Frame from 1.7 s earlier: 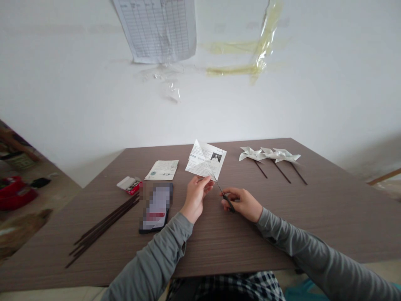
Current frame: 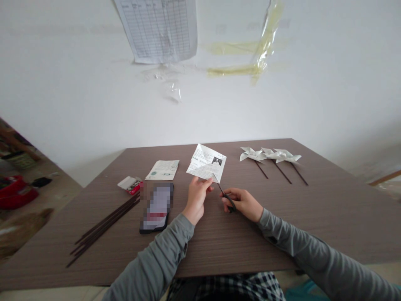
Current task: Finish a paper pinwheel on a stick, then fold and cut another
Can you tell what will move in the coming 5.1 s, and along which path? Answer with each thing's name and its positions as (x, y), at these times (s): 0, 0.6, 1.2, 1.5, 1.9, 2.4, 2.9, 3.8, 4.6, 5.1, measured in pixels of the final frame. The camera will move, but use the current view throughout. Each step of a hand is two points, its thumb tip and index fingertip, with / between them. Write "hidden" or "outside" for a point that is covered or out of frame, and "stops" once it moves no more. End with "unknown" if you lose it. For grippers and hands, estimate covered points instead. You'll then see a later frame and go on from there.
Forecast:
small black-handled scissors: (225, 196) (225, 194) (225, 194) (226, 193) (226, 194) (225, 194) (225, 194) (226, 194) (225, 196) (233, 188)
right hand: (215, 201)/(219, 199) (216, 199)/(218, 197) (216, 198)/(218, 197) (216, 198)/(219, 196) (217, 200)/(220, 196) (215, 200)/(218, 196) (215, 200)/(218, 194) (216, 198)/(219, 195) (216, 203)/(219, 199) (227, 194)/(226, 187)

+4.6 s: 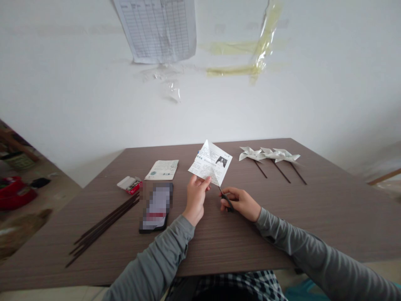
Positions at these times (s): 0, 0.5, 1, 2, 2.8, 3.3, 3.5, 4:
square of printed paper with photo: (211, 163) (208, 164) (219, 176) (224, 173) (224, 168) (221, 169) (220, 168) (212, 165)
small black-handled scissors: (224, 196) (232, 188) (236, 184) (243, 177) (240, 176) stops
left hand: (216, 175)/(207, 173) (213, 176)/(205, 175) (218, 182)/(211, 182) (222, 184)/(215, 183) (226, 183)/(213, 180) (225, 183)/(217, 183) (226, 185)/(218, 183) (221, 181)/(212, 181)
right hand: (215, 202)/(218, 198) (226, 193)/(225, 187) unknown

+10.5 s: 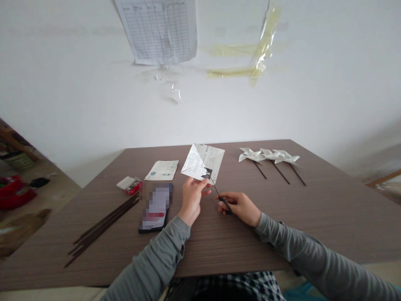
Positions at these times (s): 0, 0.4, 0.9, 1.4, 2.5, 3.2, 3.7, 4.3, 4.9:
left hand: (212, 177)/(204, 177) (213, 178)/(204, 178) (214, 179)/(205, 178) (213, 179)/(205, 178) (215, 180)/(208, 178) (218, 182)/(210, 180) stops

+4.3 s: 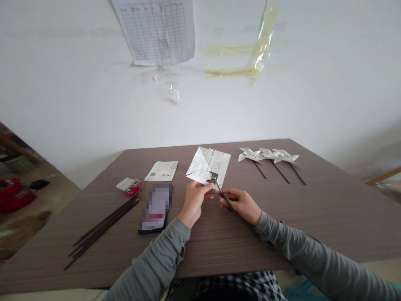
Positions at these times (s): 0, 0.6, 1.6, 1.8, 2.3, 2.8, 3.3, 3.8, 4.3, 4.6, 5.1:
square of printed paper with photo: (209, 167) (208, 169) (209, 170) (206, 171) (210, 180) (218, 183) (219, 177) (218, 178) (216, 175) (215, 173) (213, 171)
small black-handled scissors: (222, 194) (223, 195) (223, 202) (226, 202) (237, 179) (235, 184) (238, 180) (234, 184) stops
left hand: (217, 183)/(210, 181) (219, 183)/(210, 182) (209, 179)/(203, 180) (204, 179)/(199, 180) (210, 183)/(202, 187) (210, 187)/(206, 191) (212, 187)/(206, 188) (210, 184)/(205, 184) (220, 192)/(216, 191) (221, 190)/(215, 187) (219, 188)/(213, 187)
right hand: (214, 201)/(215, 197) (215, 202)/(215, 198) (215, 213)/(218, 204) (218, 211)/(220, 204) (232, 185)/(233, 178) (231, 189)/(232, 181) (229, 185)/(234, 179) (225, 188)/(229, 181) stops

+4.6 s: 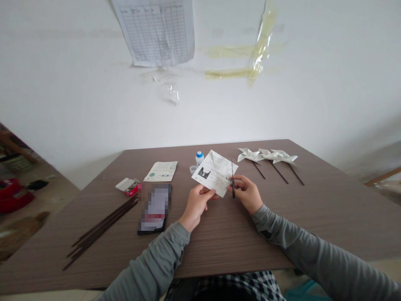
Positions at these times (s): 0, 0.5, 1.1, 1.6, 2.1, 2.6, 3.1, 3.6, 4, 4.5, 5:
square of printed paper with photo: (215, 173) (213, 172) (206, 167) (199, 163) stops
small black-handled scissors: (233, 183) (233, 183) (232, 181) (225, 189) (222, 198) stops
left hand: (221, 190)/(215, 188) (218, 188)/(213, 187) (212, 183)/(205, 185) (207, 180)/(200, 182) (207, 178)/(200, 181) (207, 179)/(201, 181) stops
right hand: (222, 186)/(228, 180) (224, 185)/(228, 180) (224, 183)/(225, 187) (221, 194)/(218, 192) (218, 203)/(217, 202) stops

